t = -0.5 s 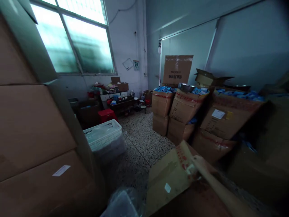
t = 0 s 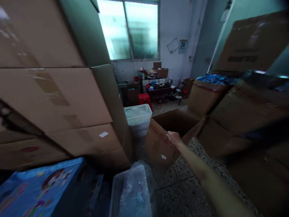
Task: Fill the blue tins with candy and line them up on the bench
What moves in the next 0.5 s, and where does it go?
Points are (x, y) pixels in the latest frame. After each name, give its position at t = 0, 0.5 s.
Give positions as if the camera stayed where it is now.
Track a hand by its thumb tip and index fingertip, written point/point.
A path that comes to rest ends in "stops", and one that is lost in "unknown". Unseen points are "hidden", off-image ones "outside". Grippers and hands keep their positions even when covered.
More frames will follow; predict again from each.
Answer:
large brown cardboard carton: (171, 137) (149, 145)
right hand: (167, 136)/(168, 137) (162, 172)/(162, 176)

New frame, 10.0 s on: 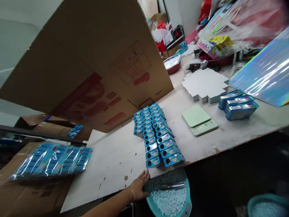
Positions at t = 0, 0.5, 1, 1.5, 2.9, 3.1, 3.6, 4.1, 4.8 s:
blue candy tin: hidden hidden outside outside (142, 201) (152, 199) (146, 201) (149, 197) (152, 195)
long metal scoop: (173, 186) (173, 186) (173, 186) (173, 186) (177, 182) (175, 184) (169, 181) (158, 191) (173, 187)
left hand: (146, 199)/(150, 175) (149, 200)/(149, 179) outside outside (139, 205)/(140, 195) (149, 195)/(150, 191) (143, 204)/(144, 195) (152, 201)/(150, 190) (150, 195)/(149, 186)

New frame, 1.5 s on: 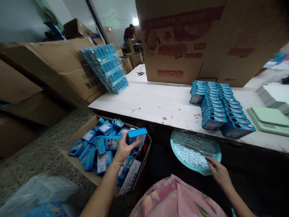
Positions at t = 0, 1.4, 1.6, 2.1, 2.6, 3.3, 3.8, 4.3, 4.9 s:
blue candy tin: (138, 137) (179, 137) (185, 143) (183, 139) (183, 140) (183, 141) (180, 139) (183, 140) (184, 141)
long metal scoop: (199, 150) (208, 148) (200, 150) (192, 146) (196, 141) (199, 150) (194, 144) (195, 141) (198, 148)
left hand: (137, 142)/(132, 133) (177, 138)/(175, 135) (184, 139)/(181, 139) (181, 139)/(179, 136) (185, 143)/(184, 137) (183, 140)/(180, 136) (178, 140)/(176, 134) (184, 144)/(185, 138) (182, 138)/(179, 136)
right hand: (207, 162)/(204, 159) (222, 152)/(216, 152) (210, 152)/(206, 152) (200, 148)/(198, 148) (210, 142)/(206, 144) (211, 152)/(207, 152) (205, 146)/(201, 146) (209, 142)/(205, 142) (209, 151)/(205, 151)

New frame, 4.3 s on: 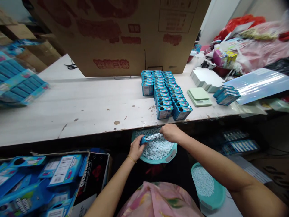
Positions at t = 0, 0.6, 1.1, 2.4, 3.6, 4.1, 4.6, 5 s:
blue candy tin: (143, 141) (145, 141) (138, 142) (147, 142) (141, 141) (140, 108) stops
long metal scoop: (154, 137) (160, 139) (156, 139) (158, 141) (160, 132) (162, 142) (160, 143) (168, 140)
left hand: (145, 144)/(145, 136) (143, 138)/(140, 135) (137, 143)/(134, 137) (146, 139)/(143, 136) (138, 146)/(137, 138) (121, 119)/(114, 111) unknown
right hand: (165, 134)/(162, 135) (169, 139)/(166, 140) (164, 138)/(162, 138) (164, 140)/(161, 141) (172, 132)/(167, 132) (170, 144)/(168, 143) (168, 144)/(166, 144) (177, 139)/(173, 140)

